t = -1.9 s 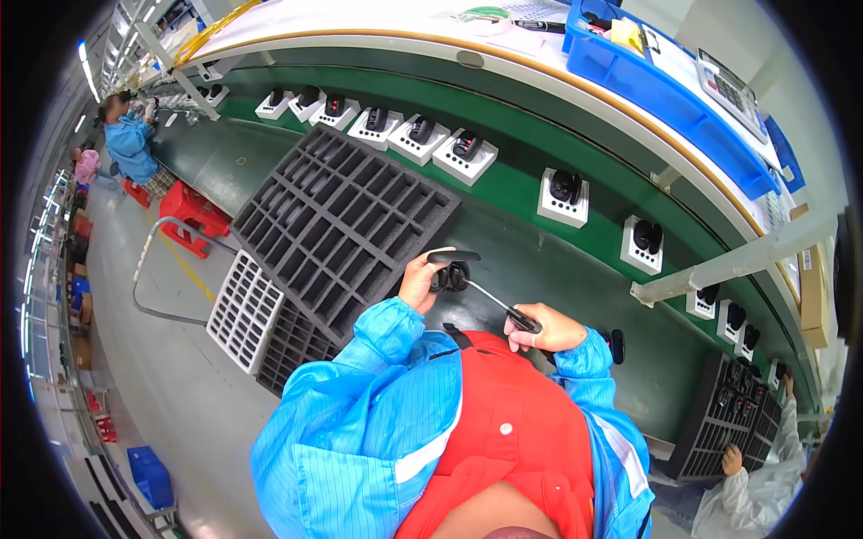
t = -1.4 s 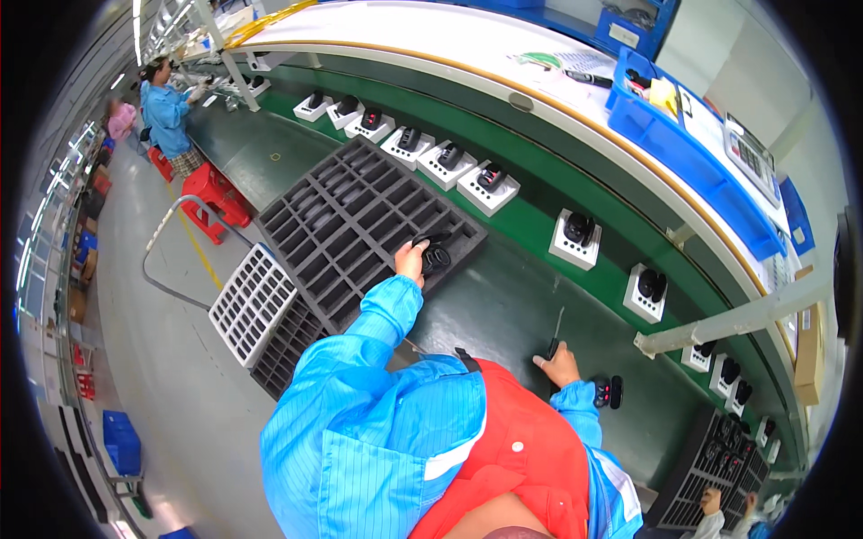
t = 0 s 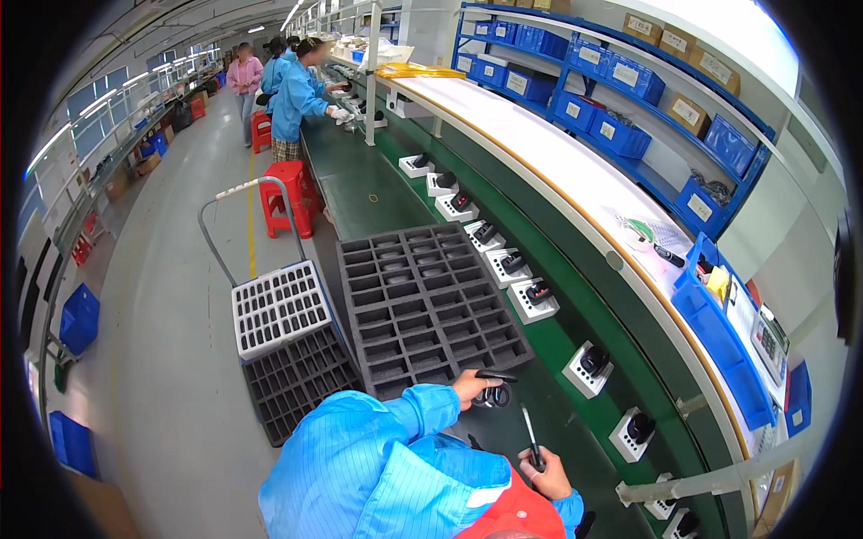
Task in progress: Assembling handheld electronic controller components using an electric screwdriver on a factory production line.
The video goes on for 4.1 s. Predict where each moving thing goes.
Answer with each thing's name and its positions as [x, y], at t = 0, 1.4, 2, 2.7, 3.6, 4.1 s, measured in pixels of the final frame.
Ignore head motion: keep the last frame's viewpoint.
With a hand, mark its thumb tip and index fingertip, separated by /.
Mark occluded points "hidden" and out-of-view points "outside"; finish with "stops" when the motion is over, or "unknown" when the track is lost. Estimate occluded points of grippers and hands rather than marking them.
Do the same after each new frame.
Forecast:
black-handled screwdriver: [534, 445] [525, 448] [548, 462] [550, 468] [529, 440] [556, 424]
black earbud charging case: [494, 391] [497, 400] [485, 369] [496, 343] stops
black earbud charging case: hidden hidden hidden hidden [382, 264] [512, 339]
left hand: [501, 381]/[502, 377] [494, 397]/[500, 388] [478, 357]/[478, 350] [455, 314]/[450, 297] [386, 270]/[383, 261] [500, 335]/[505, 334]
right hand: [523, 465]/[524, 458] [521, 472]/[519, 466] [534, 478]/[541, 472] [532, 484]/[542, 479] [508, 457]/[521, 456] [534, 432]/[544, 432]

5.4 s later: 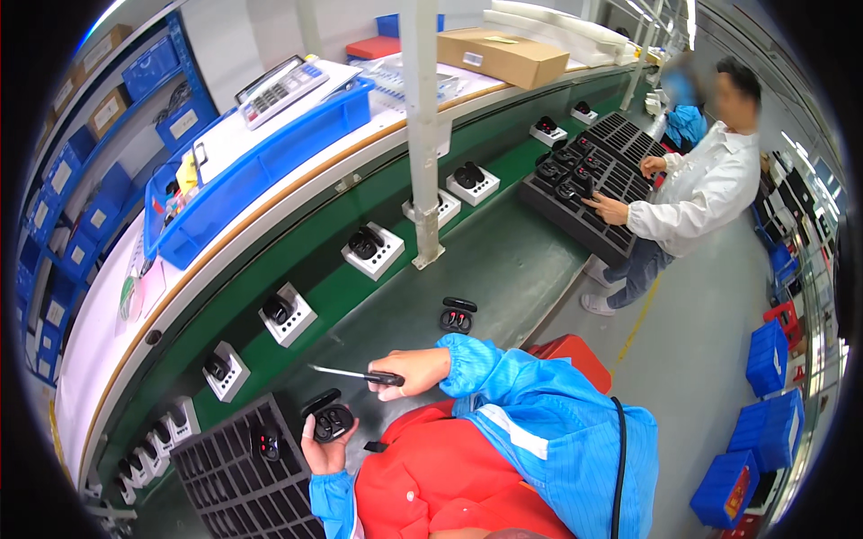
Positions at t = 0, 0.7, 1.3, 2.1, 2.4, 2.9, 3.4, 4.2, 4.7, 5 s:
black-handled screwdriver: [365, 376] [393, 402] [394, 403] [398, 386] [393, 389] [379, 392] [370, 396] [368, 401] [337, 379] [342, 378]
black earbud charging case: [330, 419] [316, 427] [315, 431] [250, 476] [242, 476] [241, 461] stops
black earbud charging case: hidden hidden hidden hidden hidden hidden [228, 485] [221, 481] [297, 421] [351, 410]
left hand: [311, 418]/[325, 404] [330, 413]/[327, 401] [328, 416]/[323, 407] [259, 464]/[253, 461] [242, 470]/[243, 468] [252, 453]/[242, 453] [232, 479]/[227, 482] [229, 480]/[223, 485] [288, 430]/[280, 416] [327, 414]/[336, 399]
right hand: [385, 401]/[380, 389] [417, 411]/[411, 409] [417, 412]/[412, 409] [422, 399]/[418, 392] [415, 405]/[413, 396] [402, 411]/[400, 399] [392, 414]/[390, 404] [389, 422]/[387, 408] [348, 408]/[345, 395] [351, 418]/[353, 388]

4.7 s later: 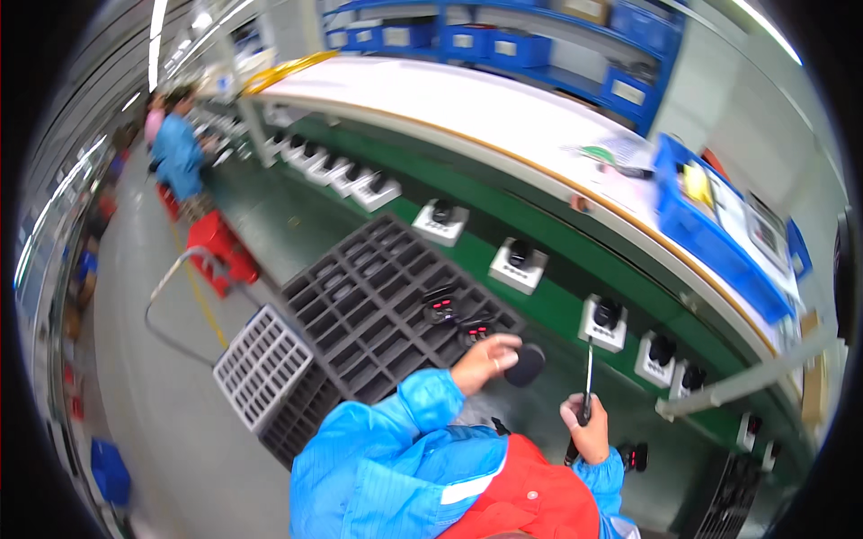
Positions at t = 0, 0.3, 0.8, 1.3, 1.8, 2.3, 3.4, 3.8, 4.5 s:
black-handled screwdriver: [588, 392] [591, 396] [609, 423] [611, 404] [575, 432] [589, 440] [603, 403] [624, 413] [637, 424]
black earbud charging case: [440, 309] [440, 309] [440, 309] [440, 309] [440, 309] [440, 309] [440, 309] [479, 337] [541, 381]
black earbud charging case: [525, 364] [561, 413] [570, 431] [547, 422] [527, 376] [540, 388] [574, 422] [596, 425] [598, 425]
left hand: [514, 359]/[519, 344] [551, 395]/[561, 393] [576, 408]/[582, 419] [551, 398]/[559, 402] [539, 366]/[545, 356] [542, 375]/[547, 366] [526, 363]/[526, 354] [454, 333]/[448, 310] [537, 370]/[544, 366]
right hand: [564, 410]/[573, 403] [562, 419]/[581, 407] [585, 442]/[598, 430] [593, 427]/[599, 417] [569, 459]/[568, 455] [585, 466]/[582, 461] [590, 422]/[603, 417] [611, 425]/[621, 425] [615, 433]/[630, 438]

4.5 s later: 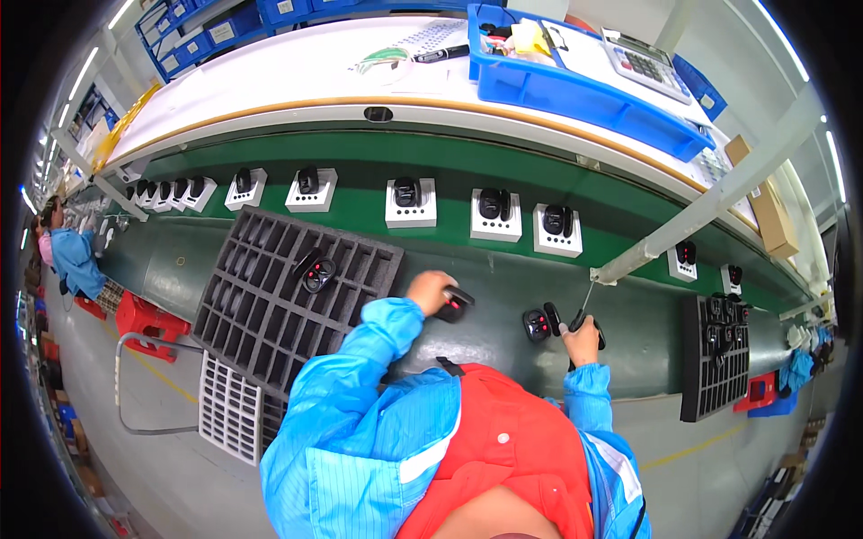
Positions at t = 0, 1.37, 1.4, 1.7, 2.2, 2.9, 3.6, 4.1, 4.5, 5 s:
black-handled screwdriver: [583, 310] [583, 330] [582, 330] [576, 325] [548, 332] [520, 326] [490, 302] [515, 315] [513, 315] [495, 343]
black earbud charging case: [316, 274] [463, 295] [465, 295] [455, 293] stops
black earbud charging case: [453, 305] [481, 326] stops
black earbud charging case: hidden hidden hidden hidden hidden hidden [438, 308] [498, 345] [488, 367] [438, 320]
left hand: [449, 294]/[454, 287] [465, 279]/[472, 271] [469, 280]/[476, 273] [459, 277]/[460, 257] [259, 262]/[257, 264] [250, 262]/[242, 255] [416, 291]/[425, 276] [472, 313]/[495, 315] [472, 338]/[483, 336] [435, 301]/[438, 287]
right hand: [562, 327]/[581, 326] [563, 348]/[576, 343] [564, 350]/[577, 346] [558, 345]/[571, 340] [529, 352]/[551, 342] [500, 351]/[521, 347] [469, 329]/[486, 318] [498, 345]/[512, 326] [503, 348]/[512, 333] [504, 377]/[502, 369]

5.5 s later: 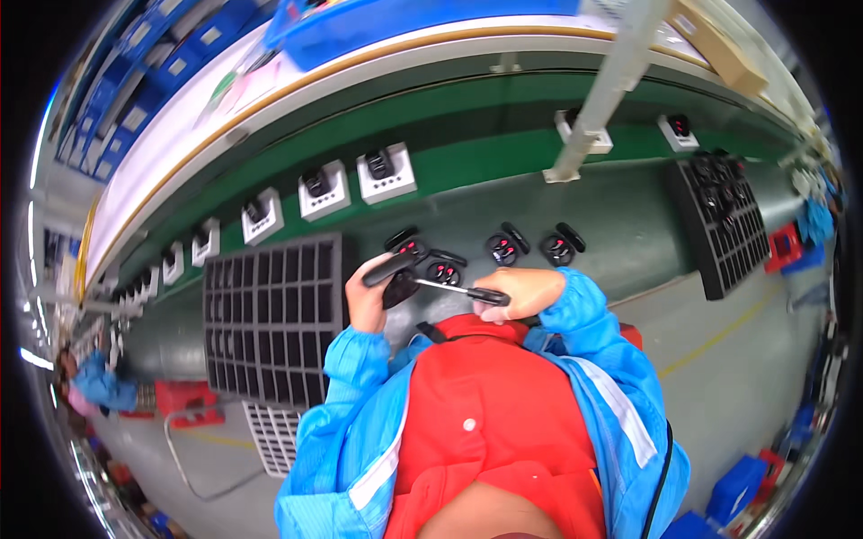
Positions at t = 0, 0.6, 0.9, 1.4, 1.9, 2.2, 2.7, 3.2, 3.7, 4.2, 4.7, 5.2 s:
black-handled screwdriver: [468, 291] [465, 263] [450, 250] [465, 254] [542, 170] [549, 171] [561, 171] [559, 222] [465, 242] [414, 254] [471, 252] [469, 271]
black earbud charging case: [395, 279] [403, 289] [454, 293] [479, 294] [525, 192] [528, 201] stops
black earbud charging case: hidden hidden hidden hidden hidden hidden hidden hidden hidden [409, 278] [451, 297] [395, 286]
left hand: [391, 273]/[389, 257] [403, 282]/[403, 266] [454, 285]/[460, 275] [480, 287]/[482, 279] [433, 281]/[438, 278] [404, 294]/[409, 292] [283, 313]/[285, 312] [243, 343]/[239, 343] [234, 333]/[225, 330] [387, 281]/[400, 274] [422, 286]/[451, 282] [382, 274]/[396, 267]
right hand: [489, 321]/[485, 313] [477, 297]/[482, 279] [467, 279]/[470, 254] [483, 286]/[488, 259] [543, 186]/[551, 174] [542, 187]/[546, 181] [555, 187]/[562, 172] [542, 250]/[559, 234] [461, 275]/[476, 256] [407, 297]/[424, 271] [462, 292]/[472, 266] [487, 301]/[482, 292]

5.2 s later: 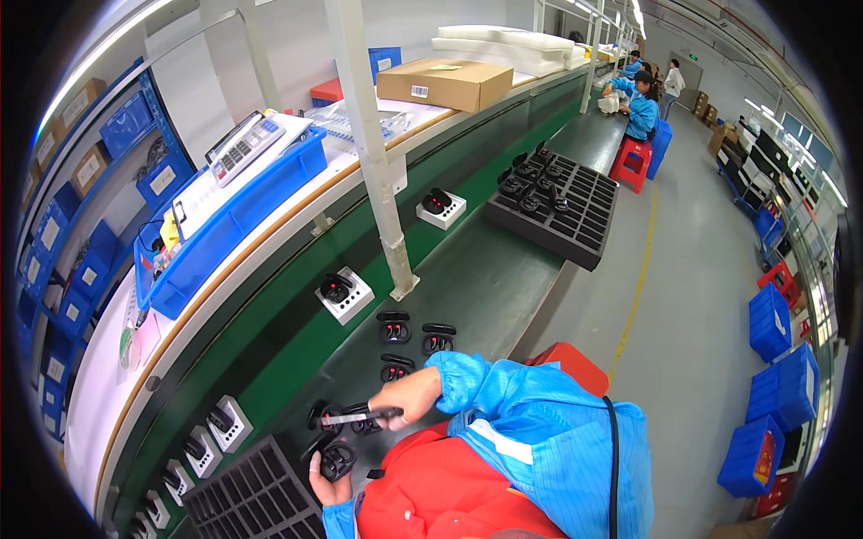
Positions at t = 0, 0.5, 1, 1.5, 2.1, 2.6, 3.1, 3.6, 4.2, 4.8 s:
black-handled screwdriver: [368, 415] [366, 430] [368, 427] [367, 401] [379, 358] [372, 369] [396, 411] [399, 408] [371, 374] [456, 256]
black earbud charging case: [332, 458] [330, 458] [329, 453] [337, 456] [390, 404] [387, 417] [343, 434] [343, 430] [394, 412] [447, 292]
left hand: [316, 454]/[323, 443] [311, 456]/[309, 444] [310, 448]/[309, 436] [321, 448]/[320, 438] [355, 412]/[371, 402] [373, 406]/[380, 398] [333, 428]/[331, 417] [332, 426]/[332, 415] [383, 403]/[387, 393] [309, 516]/[327, 441]
right hand: [397, 428]/[390, 424] [401, 438]/[398, 437] [401, 435]/[400, 434] [392, 416]/[386, 409] [396, 376]/[394, 361] [390, 390]/[385, 372] [424, 414]/[418, 411] [428, 411]/[422, 409] [393, 392]/[387, 374] [453, 276]/[463, 267]

